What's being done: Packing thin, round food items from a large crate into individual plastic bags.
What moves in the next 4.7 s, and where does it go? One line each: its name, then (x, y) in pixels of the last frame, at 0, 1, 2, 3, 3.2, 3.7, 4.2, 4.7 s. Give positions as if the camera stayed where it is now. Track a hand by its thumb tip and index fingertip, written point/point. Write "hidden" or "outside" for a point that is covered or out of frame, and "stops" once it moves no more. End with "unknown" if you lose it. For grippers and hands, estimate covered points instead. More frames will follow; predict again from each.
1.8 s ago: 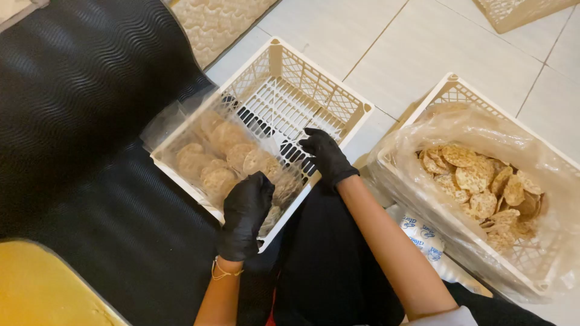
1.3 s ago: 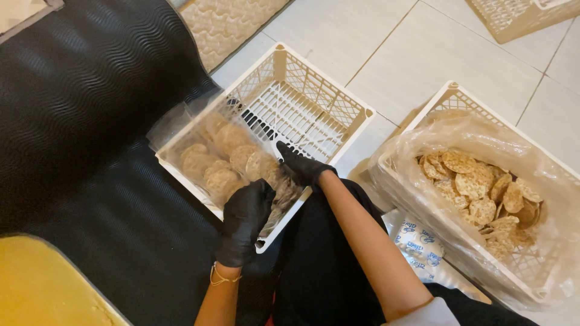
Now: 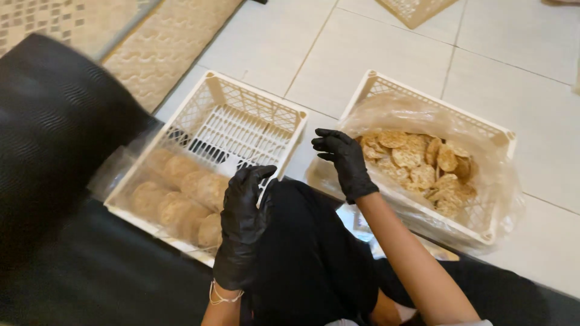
empty clear plastic bag: hidden hidden (393, 226) (399, 235) (400, 235) (409, 240) stops
blue-printed pack of plastic bags: (364, 230) (394, 230) (462, 269) stops
left hand: (278, 183)/(276, 165) (364, 218)/(372, 210) (387, 210)/(376, 206) (385, 221)/(382, 205) (385, 220)/(383, 204) (396, 226)/(400, 215) (395, 228)/(402, 222) (398, 226)/(404, 219)
right hand: (325, 139)/(319, 130) (391, 232)/(401, 240) (470, 219)/(467, 209) (426, 226)/(427, 216) (425, 230)/(426, 227) (429, 238)/(431, 228) (431, 235)/(428, 231) (432, 234)/(434, 232)

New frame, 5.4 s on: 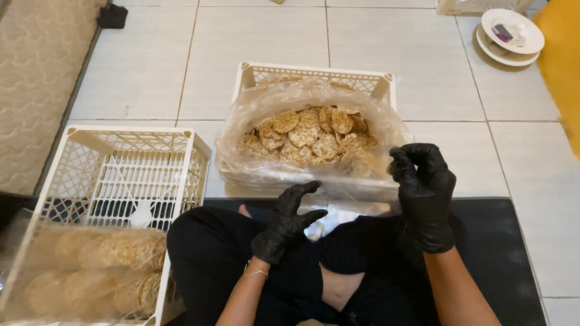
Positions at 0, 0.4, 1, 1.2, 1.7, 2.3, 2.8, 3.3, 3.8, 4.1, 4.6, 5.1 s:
plastic-lined crate of round chips: (311, 134) (311, 134) (311, 134) (311, 134) (311, 134) (311, 134) (311, 134) (313, 134) (318, 148) (318, 146) (315, 143) (320, 140)
empty clear plastic bag: (358, 186) (386, 201) (378, 221) (379, 226) (363, 215) (344, 190) (296, 180) (262, 233) (277, 276) (267, 281) (299, 211) (310, 220)
left hand: (324, 211)/(318, 183) (314, 202)/(328, 184) (332, 220)/(339, 218) (330, 224)/(336, 223) (319, 200)/(314, 198) (299, 181)/(293, 184) (258, 175)/(257, 180) (240, 230)/(234, 228) (265, 277)/(250, 266) (254, 283)/(248, 275) (284, 211)/(278, 207) (307, 203)/(304, 192)
right hand: (398, 155)/(401, 154) (419, 168)/(419, 165) (431, 192)/(434, 172) (438, 185)/(434, 181) (423, 171)/(417, 167) (399, 153)/(396, 147) (330, 188)/(325, 170) (315, 173)/(310, 170) (323, 179)/(318, 177) (328, 181)/(321, 177) (349, 201)/(341, 189) (334, 224)/(343, 192)

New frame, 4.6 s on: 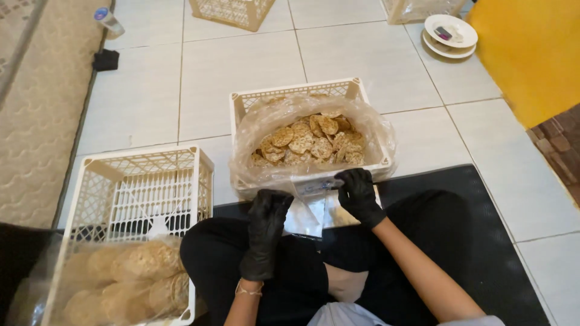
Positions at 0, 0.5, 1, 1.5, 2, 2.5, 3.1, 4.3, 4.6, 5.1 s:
white crate holding filled bags: (131, 235) (131, 235) (131, 235) (131, 235) (131, 235) (131, 235) (131, 235) (131, 235) (131, 235) (144, 248)
plastic-lined crate of round chips: (308, 139) (311, 139) (315, 139) (316, 140) (318, 139) (315, 140) (314, 145) (320, 170) stops
empty clear plastic bag: (304, 199) (314, 209) (320, 216) (317, 217) (320, 217) (324, 211) (323, 218) (325, 240) (319, 244) (317, 257)
blue-printed pack of plastic bags: (324, 216) (337, 211) (347, 214) (350, 221) stops
left hand: (292, 198)/(286, 196) (309, 195)/(305, 187) (311, 193)/(305, 188) (309, 185)/(305, 178) (308, 184)/(305, 178) (304, 186)/(304, 181) (305, 193)/(305, 190) (326, 236)/(318, 235) (221, 263)/(210, 264) outside
right hand: (344, 186)/(335, 176) (335, 213)/(337, 185) (332, 220)/(331, 200) (316, 184)/(329, 185) (339, 197)/(340, 189) (339, 180)/(343, 166) (338, 188)/(343, 175) (322, 235)/(322, 224) (324, 227)/(326, 224) (318, 243)/(320, 239)

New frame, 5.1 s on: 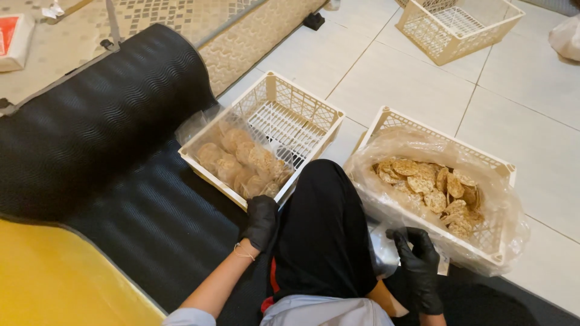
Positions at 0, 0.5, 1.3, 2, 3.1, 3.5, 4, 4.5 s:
white crate holding filled bags: (263, 143) (244, 170) (214, 213) (251, 215) stops
empty clear plastic bag: (384, 245) (382, 245) (385, 247) (409, 259) (424, 245) (405, 251) (415, 243) (416, 249)
left hand: (263, 234)/(256, 231) (234, 279)/(227, 276) (250, 324)/(243, 319) (363, 247)/(368, 216) (414, 228)/(407, 221) (410, 251)/(403, 242) (402, 230)/(394, 233) (413, 224)/(413, 220)
right hand: (394, 235)/(398, 233) (394, 237)/(396, 239) (399, 231)/(400, 232) (425, 254)/(436, 245) (448, 237)/(471, 232) (412, 244)/(428, 230) (430, 239)/(431, 243) (421, 266)/(431, 219)

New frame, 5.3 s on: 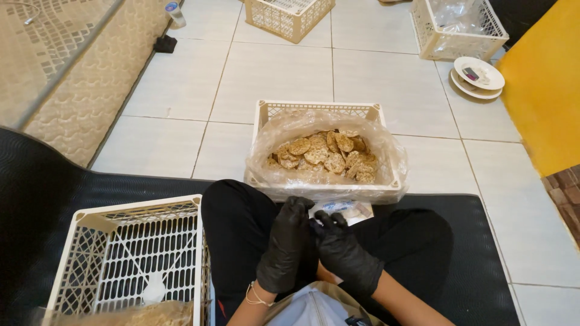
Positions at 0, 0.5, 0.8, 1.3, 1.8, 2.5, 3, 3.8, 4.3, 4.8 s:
empty clear plastic bag: (313, 217) (311, 218) (305, 219) (306, 221) (305, 222) (298, 224) (297, 226) (299, 220) (325, 222) (325, 225)
blue-printed pack of plastic bags: (343, 213) (343, 213) (343, 213) (343, 213) (343, 213) (335, 214) (334, 214) (382, 206) (430, 226) (412, 215)
left hand: (307, 217)/(312, 207) (306, 214)/(304, 204) (277, 211)/(280, 203) (275, 210)/(279, 210) (276, 215)/(281, 209) (277, 213)/(277, 208) (278, 217)/(282, 212) (284, 208)/(287, 205) (333, 191)/(334, 192) (333, 197)/(334, 199)
right hand: (322, 241)/(308, 227) (314, 239)/(302, 223) (332, 211)/(323, 201) (337, 188)/(329, 181) (336, 197)/(332, 190) (344, 226)/(347, 207) (341, 208)/(348, 205) (368, 221)/(371, 209) (426, 229)/(441, 242) (390, 223)/(407, 229)

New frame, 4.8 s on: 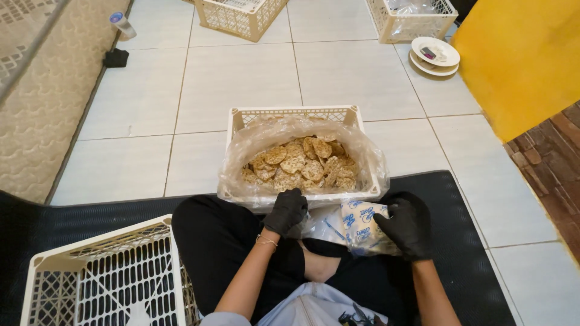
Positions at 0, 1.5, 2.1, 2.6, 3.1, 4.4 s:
empty clear plastic bag: (306, 225) (278, 188) (299, 211) (306, 220) (322, 219) (315, 189)
blue-printed pack of plastic bags: (364, 226) (359, 250) (354, 223) (340, 213) (362, 194) (405, 178)
left hand: (310, 196)/(312, 197) (251, 158)/(254, 154) (304, 191)/(309, 188) (311, 199)/(312, 195) (328, 180)/(333, 181) (303, 189)/(306, 189)
right hand: (368, 215)/(385, 218) (357, 242)/(366, 237) (363, 235)/(370, 215) (340, 234)/(342, 221) (361, 218)/(360, 212) (438, 204)/(426, 190)

